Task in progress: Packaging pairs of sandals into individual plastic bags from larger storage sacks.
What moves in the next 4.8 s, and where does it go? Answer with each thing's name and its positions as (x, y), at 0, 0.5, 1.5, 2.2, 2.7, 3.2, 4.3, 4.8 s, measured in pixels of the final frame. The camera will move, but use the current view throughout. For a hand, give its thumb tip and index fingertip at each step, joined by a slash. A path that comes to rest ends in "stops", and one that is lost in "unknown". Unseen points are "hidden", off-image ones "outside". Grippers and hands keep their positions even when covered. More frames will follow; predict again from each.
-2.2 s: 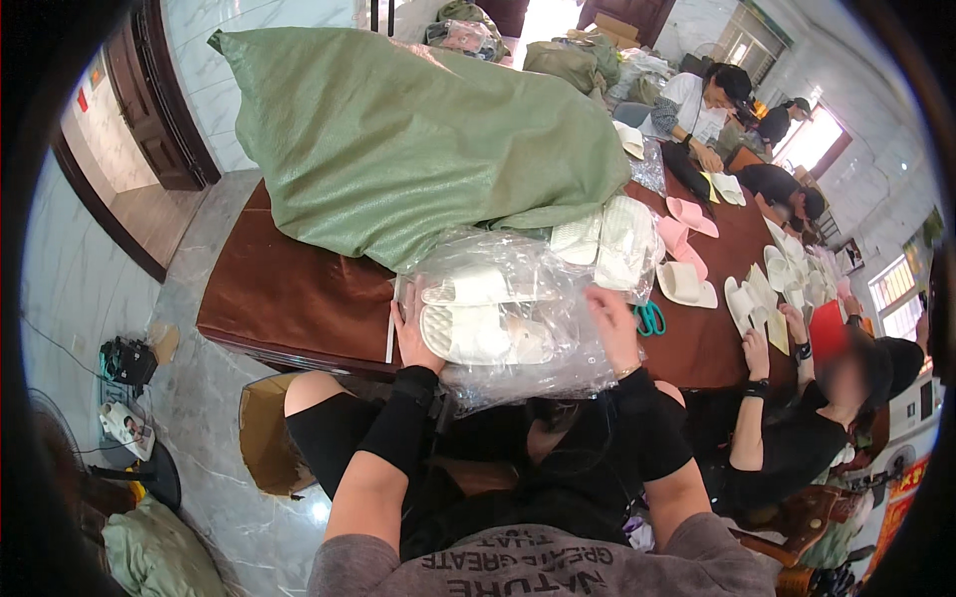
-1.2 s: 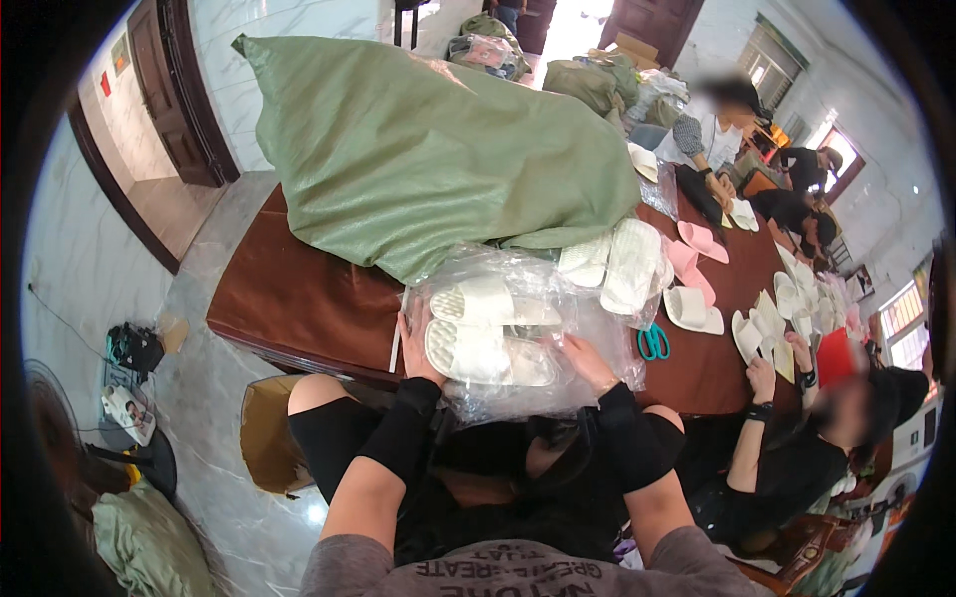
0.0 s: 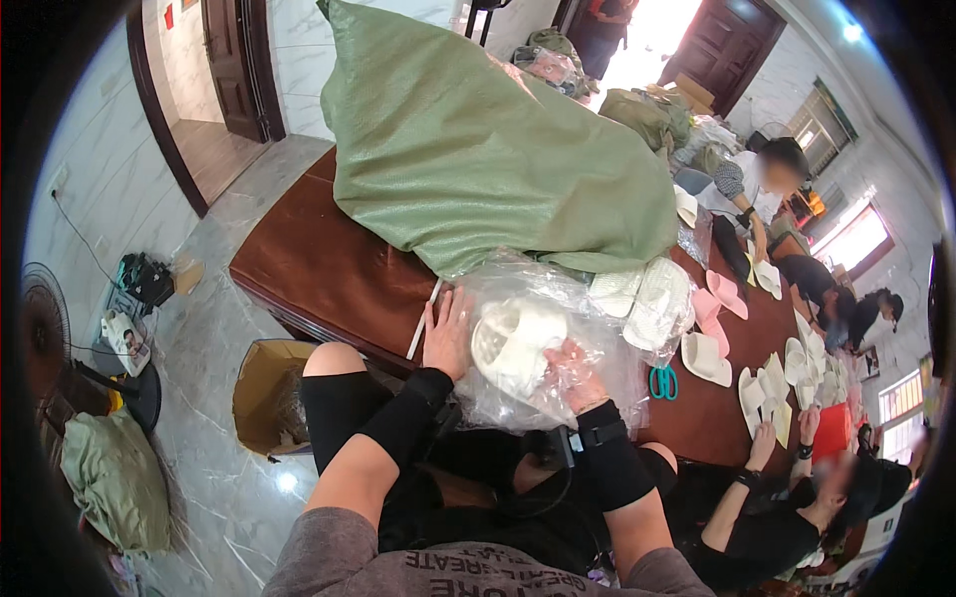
pair of white sandals: (520, 346) (542, 323) (577, 364) (719, 397) (750, 330) (771, 368) stops
clear plastic bag: (530, 351) (526, 348) (519, 357) (573, 367) (573, 367) (573, 367) hidden hidden
pair of white sandals: (642, 300) (642, 300) (642, 300) (642, 300) (642, 300) (688, 302) (516, 362) (515, 361)
clear plastic bag: (647, 307) (647, 307) (647, 307) (647, 307) (647, 307) (695, 308) (546, 370) (540, 366)
left hand: (469, 334)/(468, 296) (479, 344)/(472, 339) (466, 328)/(469, 305) stops
right hand: (547, 356)/(545, 338) (561, 332)/(563, 314) (603, 366)/(598, 352) (724, 382)/(712, 366) (745, 329)/(752, 321) (720, 294)/(718, 293) (636, 364)/(630, 361) (632, 346)/(623, 349)

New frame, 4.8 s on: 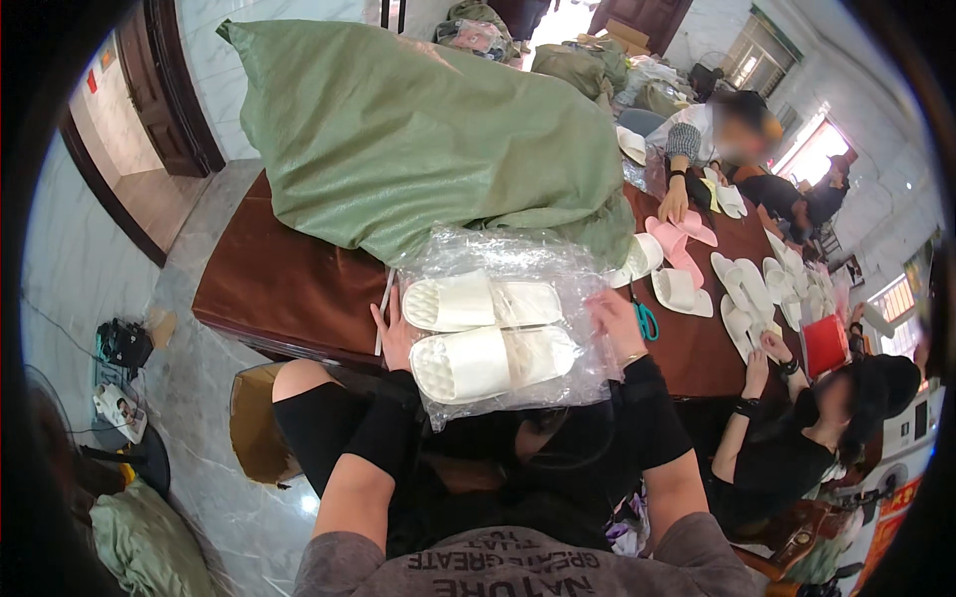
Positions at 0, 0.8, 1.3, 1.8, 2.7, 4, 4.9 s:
pair of white sandals: (487, 334) (490, 334) (503, 320) (556, 316) (686, 259) stops
clear plastic bag: (511, 334) (506, 334) (507, 323) (528, 320) (508, 311) stops
large green woven sack: (430, 142) (430, 142) (430, 142) (430, 142) (430, 142) (452, 139) (448, 146)
right hand: (604, 296)/(595, 300) (562, 301)/(569, 310) (578, 290)/(587, 296) (617, 288)/(633, 283) (555, 338)/(563, 299) (529, 348)/(541, 311) (523, 348)/(534, 311)

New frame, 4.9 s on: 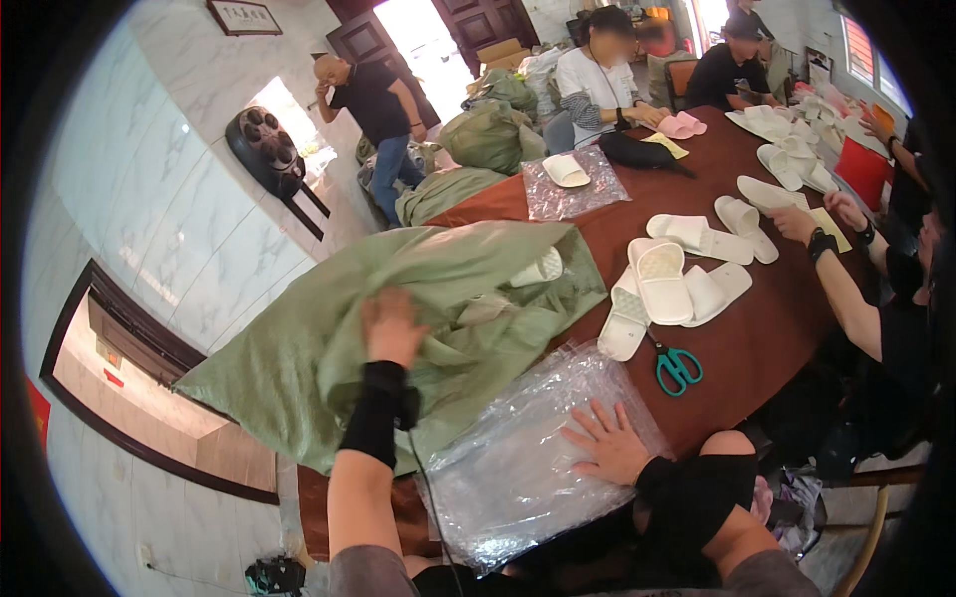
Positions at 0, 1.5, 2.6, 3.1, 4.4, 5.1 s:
pair of white sandals: hidden (525, 397) (522, 434) (534, 438) (534, 437) (662, 344)
clear plastic bag: hidden (533, 399) (525, 434) (534, 434) (539, 433) (540, 465)
left hand: (423, 329)/(410, 298) (443, 457)/(448, 454) (468, 480)/(453, 458) (478, 483)/(448, 465) (459, 477)/(439, 459) (477, 479)/(450, 462)
right hand: (576, 469)/(566, 431) (578, 455)/(570, 423) (584, 443)/(577, 407) (604, 375)/(602, 366) (584, 408)/(586, 389) (725, 292)/(739, 298)

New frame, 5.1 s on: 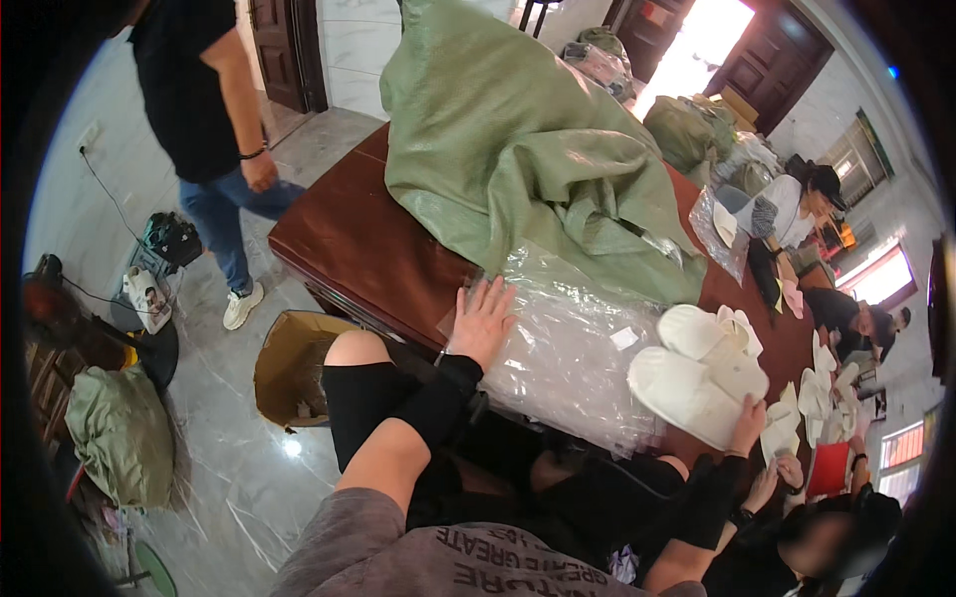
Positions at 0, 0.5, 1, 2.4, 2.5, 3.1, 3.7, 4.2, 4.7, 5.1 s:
pair of white sandals: (698, 376) (606, 345) (575, 353) (736, 355) stops
bagged pair of white sandals: hidden hidden hidden hidden hidden (696, 254) (701, 343) (571, 351) (564, 351) (586, 354)
right hand: (751, 395)/(749, 407) (663, 367)/(664, 369) (609, 374)/(610, 352) (748, 300)/(747, 295) (731, 290)/(731, 285) (759, 256)/(763, 248) (730, 274)/(721, 249) (652, 336)/(654, 326) (619, 335)/(623, 323) (653, 336)/(662, 326)

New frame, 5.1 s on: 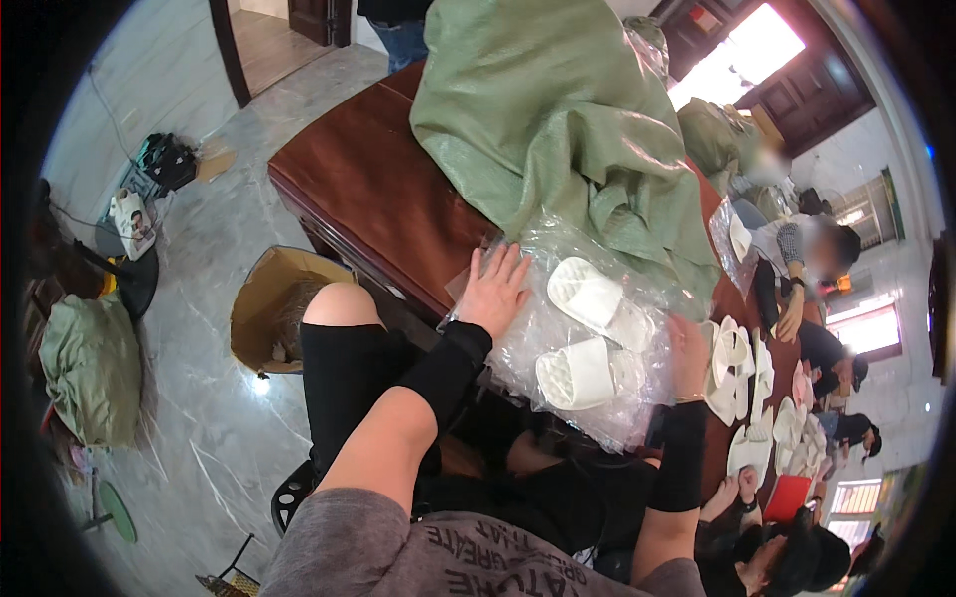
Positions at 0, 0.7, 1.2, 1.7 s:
bagged pair of white sandals: (593, 337) (596, 336) (605, 330) (571, 301)
right hand: (662, 331)/(670, 322) (648, 332)/(667, 329) (724, 285)/(707, 295) (706, 329)/(687, 320)

